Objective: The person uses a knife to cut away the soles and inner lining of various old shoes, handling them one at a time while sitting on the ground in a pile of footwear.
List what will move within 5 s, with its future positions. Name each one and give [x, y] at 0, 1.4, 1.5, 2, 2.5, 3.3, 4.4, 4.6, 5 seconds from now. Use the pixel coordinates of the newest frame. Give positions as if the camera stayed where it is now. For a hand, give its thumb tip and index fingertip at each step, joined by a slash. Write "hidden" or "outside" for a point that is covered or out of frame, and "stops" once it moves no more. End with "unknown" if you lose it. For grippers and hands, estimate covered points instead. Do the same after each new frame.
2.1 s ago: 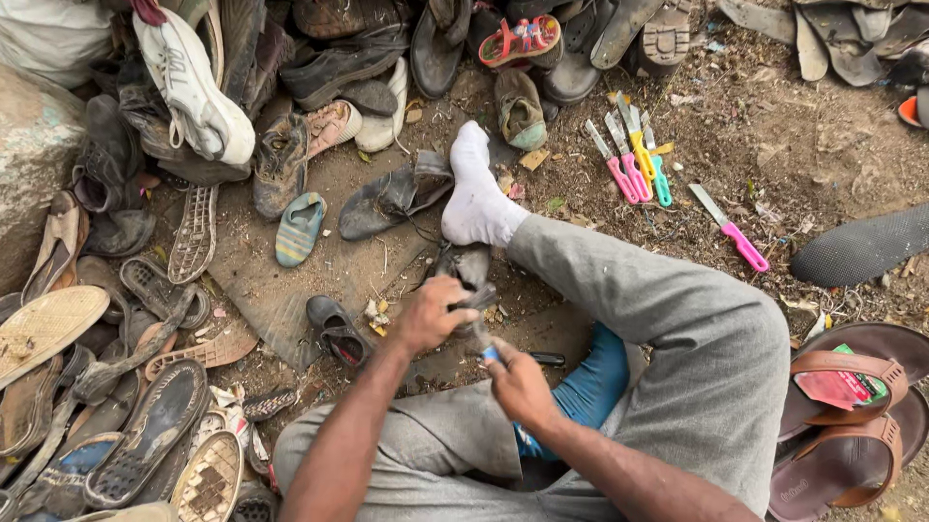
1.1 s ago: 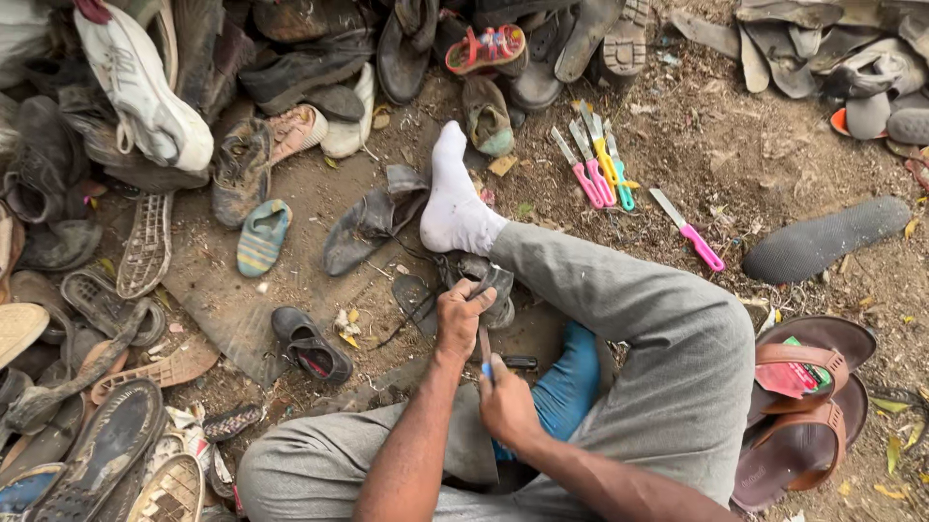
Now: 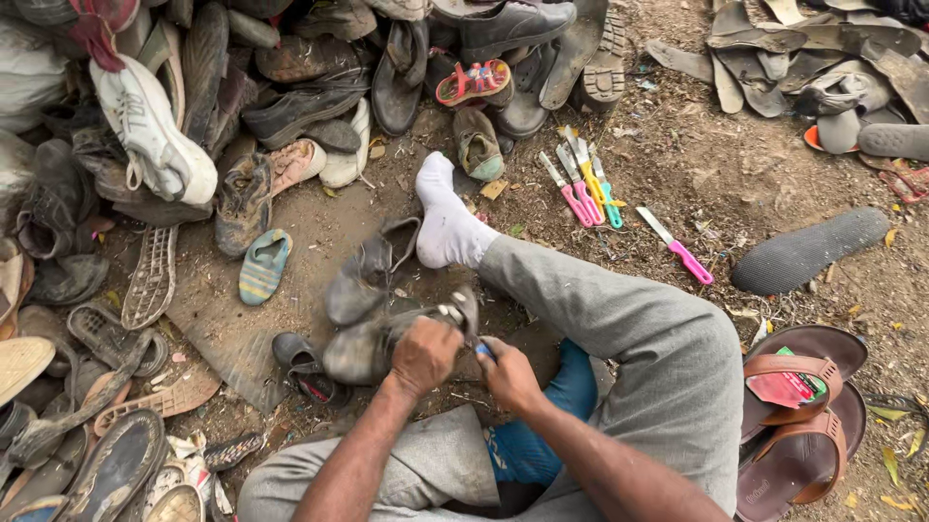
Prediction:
blue-handled knife: [480, 347] [437, 330] [442, 336] [433, 409] [448, 385] [462, 381] [465, 411] [455, 328] [413, 295]
dark worn lace-up shoe: [385, 344] [401, 307] [400, 300] [390, 301] [396, 292] [393, 310] [370, 327] stops
left hand: [455, 338]/[452, 340] [394, 272]/[398, 281] [393, 273]/[396, 281] [373, 269]/[376, 268] [428, 337]/[383, 299] [418, 316]/[413, 326] [365, 324]/[367, 323] [361, 322]/[342, 315] [406, 306]/[367, 292]
right hand: [482, 347]/[485, 331] [437, 332]/[435, 321] [442, 349]/[441, 340] [438, 411]/[438, 402] [447, 396]/[447, 388] [462, 393]/[467, 383] [464, 433]/[468, 421] [468, 361]/[458, 330] [426, 307]/[417, 292]

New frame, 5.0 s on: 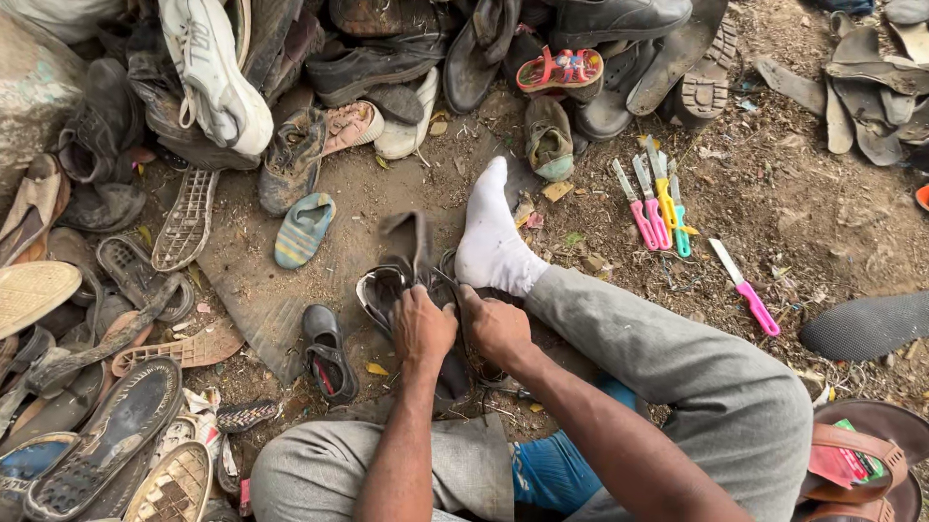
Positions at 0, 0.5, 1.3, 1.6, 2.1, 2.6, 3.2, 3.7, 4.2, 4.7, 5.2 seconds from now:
blue-handled knife: [459, 294] [470, 312] [473, 316] [455, 312] [489, 364] [504, 389] [535, 403] [526, 399] [535, 358] [514, 365] [489, 362]
dark worn lace-up shoe: [414, 322] [411, 316] [415, 326] [408, 335] [402, 358] [386, 389] [361, 400] [359, 397] [391, 344] [367, 343] [367, 343]
dark adult shoe sole: [496, 348] [496, 348] [496, 348] [496, 348] [496, 348] [496, 348] [496, 348] [496, 348] [496, 348] [496, 348] [437, 327]
left hand: [450, 305]/[413, 283] [436, 290]/[430, 294] [445, 298]/[439, 303] [435, 305]/[429, 311] [411, 313]/[406, 317] [392, 332]/[387, 337] [368, 344]/[367, 347] [354, 365]/[353, 358] [384, 321]/[353, 317] [483, 367]/[469, 350] [375, 323]/[374, 330]
right hand: [470, 310]/[463, 292] [496, 342]/[479, 311] [487, 351]/[482, 319] [473, 339]/[458, 313] [516, 391]/[492, 355] [532, 412]/[509, 384] [556, 417]/[524, 391] [550, 397]/[527, 381] [553, 386]/[537, 348] [522, 381]/[511, 360] [503, 382]/[488, 348]

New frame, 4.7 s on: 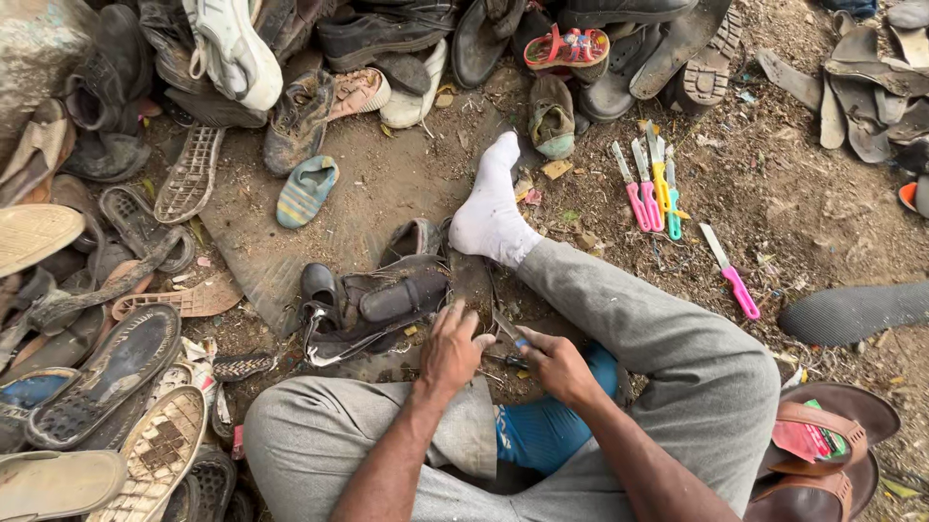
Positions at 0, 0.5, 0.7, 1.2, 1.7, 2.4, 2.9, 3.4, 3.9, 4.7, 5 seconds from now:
blue-handled knife: [515, 336] [491, 333] [492, 327] [495, 328] [496, 325] [496, 316] [501, 332] [490, 298] [466, 320] [475, 299] [470, 298]
dark worn lace-up shoe: [380, 309] [380, 309] [380, 309] [380, 309] [355, 293] [243, 103] hidden hidden hidden hidden hidden
dusty black shoe upper: [412, 244] [412, 244] [412, 244] [412, 244] [398, 208] [300, 94] hidden hidden hidden hidden hidden
dark adult shoe sole: [470, 287] [443, 292] [451, 269] [440, 274] [440, 274] [440, 274] [440, 274] [427, 283] hidden hidden hidden
thin grey insole: hidden [415, 283] [444, 283] [315, 223] hidden hidden hidden hidden hidden hidden hidden
small black child's shoe: [319, 294] [319, 294] [319, 294] [319, 294] [319, 294] [319, 294] [319, 294] [319, 294] [319, 276] [419, 266] [428, 272]
left hand: [485, 337]/[473, 320] [384, 288]/[382, 295] [433, 287]/[417, 285] [310, 231]/[304, 263] [435, 237]/[396, 207] [105, 91]/[100, 96] [696, 163]/[685, 122] [403, 292]/[399, 308] [299, 268]/[305, 274] [418, 292]/[419, 288] [442, 281]/[427, 286]
right hand: [522, 351]/[513, 331] [504, 352]/[491, 319] [507, 350]/[491, 319] [508, 351]/[496, 315] [512, 344]/[495, 312] [517, 333]/[494, 309] [519, 350]/[499, 326] [503, 318]/[497, 298] [471, 332]/[466, 309] [487, 320]/[484, 295] [484, 323]/[477, 298]

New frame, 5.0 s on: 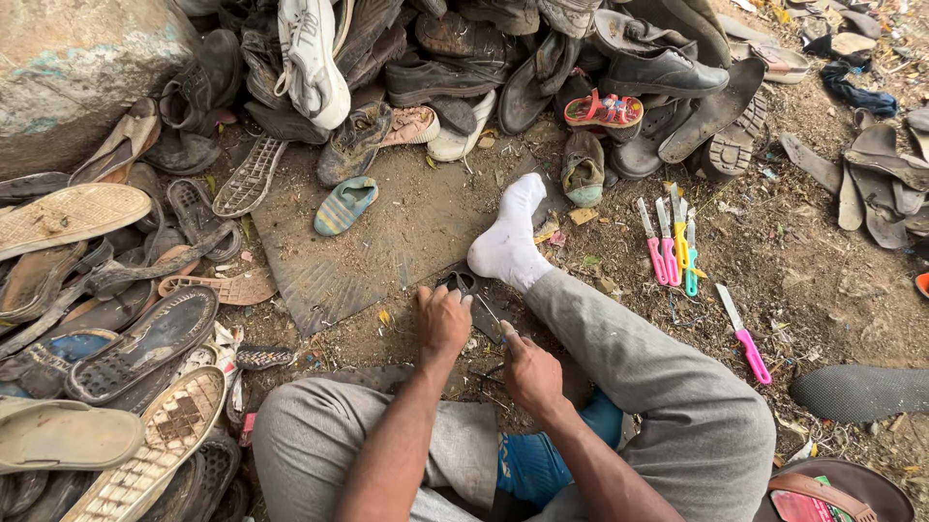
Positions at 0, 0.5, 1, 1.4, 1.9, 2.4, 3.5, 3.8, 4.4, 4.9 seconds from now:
blue-handled knife: [496, 322] [476, 291] [478, 300] [477, 310] [474, 330] [468, 364] [497, 341] [491, 347] [511, 342] [497, 355]
small black child's shoe: [459, 293] [460, 294] [463, 300] [458, 296] [456, 295] [460, 296] [487, 297] [496, 307] [468, 319] [480, 314]
left hand: [470, 304]/[455, 307] [462, 297]/[454, 297] [458, 298]/[451, 297] [460, 300]/[452, 299] [462, 302]/[452, 302] [461, 299]/[457, 302] [514, 318]/[508, 315] [510, 296]/[509, 299] [503, 322]/[496, 324] [484, 294]/[480, 296]
right hand: [507, 348]/[502, 323] [492, 306]/[480, 289] [497, 327]/[485, 297] [484, 318]/[480, 307] [474, 333]/[471, 319] [478, 382]/[475, 348] [489, 347]/[486, 354] [486, 362]/[488, 365] [512, 348]/[512, 349] [495, 350]/[497, 347]

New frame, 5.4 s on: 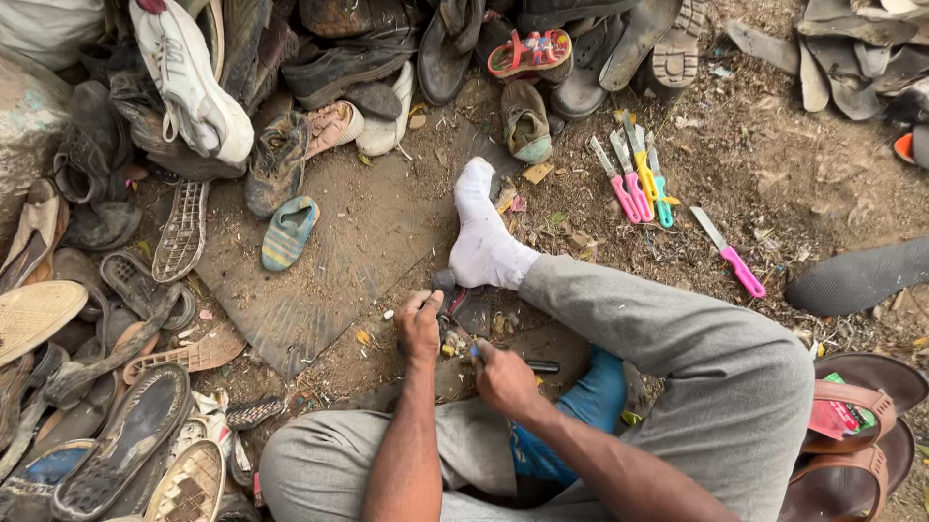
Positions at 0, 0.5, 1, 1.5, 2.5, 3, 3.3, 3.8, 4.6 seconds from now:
blue-handled knife: [472, 348] [457, 330] [459, 342] [465, 357] [462, 369] [463, 358] [467, 371] [456, 362] [416, 324]
small black child's shoe: [450, 294] [424, 293] [424, 293] [413, 304] [420, 313] [433, 309] [434, 310] [441, 315] [386, 327]
left hand: [438, 296]/[437, 299] [422, 285]/[423, 287] [422, 288]/[426, 291] [397, 287]/[403, 280] [446, 344]/[433, 310] [444, 323]/[431, 302] [442, 319]/[431, 301] [432, 320]/[417, 300] [406, 333]/[392, 342]
right hand: [475, 360]/[478, 352] [465, 341]/[461, 329] [466, 357]/[470, 350] [466, 371]/[469, 364] [464, 379]/[465, 376] [461, 372]/[460, 375] [467, 380]/[471, 380] [452, 368]/[458, 365] [423, 339]/[417, 323]

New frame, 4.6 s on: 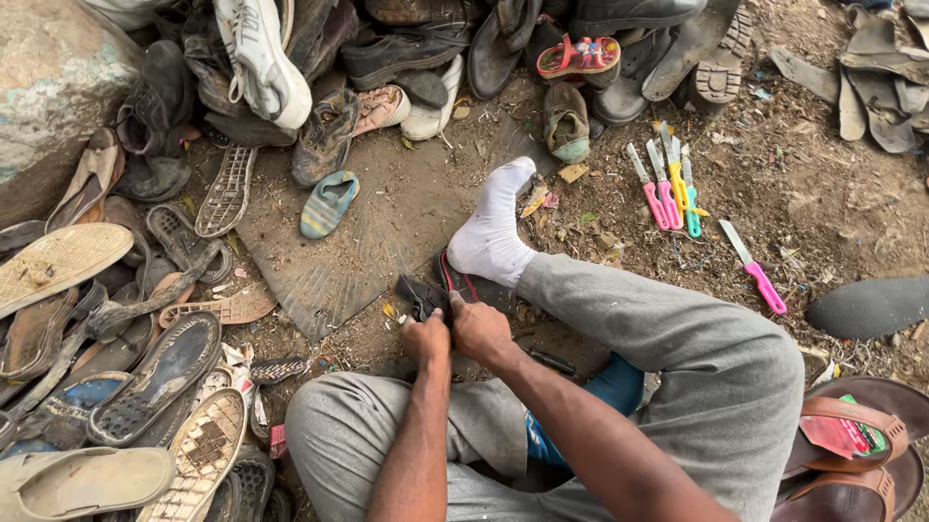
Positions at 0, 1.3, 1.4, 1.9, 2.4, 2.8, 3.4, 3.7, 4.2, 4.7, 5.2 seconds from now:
blue-handled knife: [454, 297] [470, 301] [473, 301] [505, 303] [873, 128] [612, 237] [442, 303] [444, 311] [443, 307] [449, 309] [458, 310]
small black child's shoe: [421, 300] [419, 301] [420, 304] [485, 303] [839, 186] hidden hidden hidden hidden hidden hidden
small red-edged insole: [456, 278] [456, 278] [456, 278] [454, 301] [811, 179] hidden hidden hidden hidden hidden hidden
small black sole: hidden hidden hidden [434, 302] [465, 327] [459, 297] hidden hidden hidden hidden hidden
beige grid-patterned sole: [226, 190] [226, 190] [226, 190] [226, 190] [226, 190] [226, 190] [226, 190] [206, 184] hidden hidden hidden
white sneaker: [263, 59] [263, 59] [263, 59] [263, 59] [263, 59] [263, 59] [263, 59] [263, 59] [263, 59] [259, 73] [428, 246]
left hand: [439, 309]/[425, 316] [422, 307]/[412, 311] [422, 307]/[409, 309] [460, 327]/[454, 313] [440, 318]/[444, 285] [452, 325]/[423, 290] [211, 232]/[216, 241] [193, 220]/[201, 222] [45, 255]/[48, 237] [282, 84]/[256, 118] [428, 311]/[376, 283]
right hand: [460, 311]/[455, 297] [485, 318]/[484, 304] [483, 317]/[490, 311] [488, 323]/[494, 319] [591, 275]/[595, 277] [564, 268]/[562, 273] [456, 323]/[461, 311] [466, 332]/[463, 312] [456, 325]/[460, 310] [460, 325]/[462, 308] [498, 242]/[498, 226]

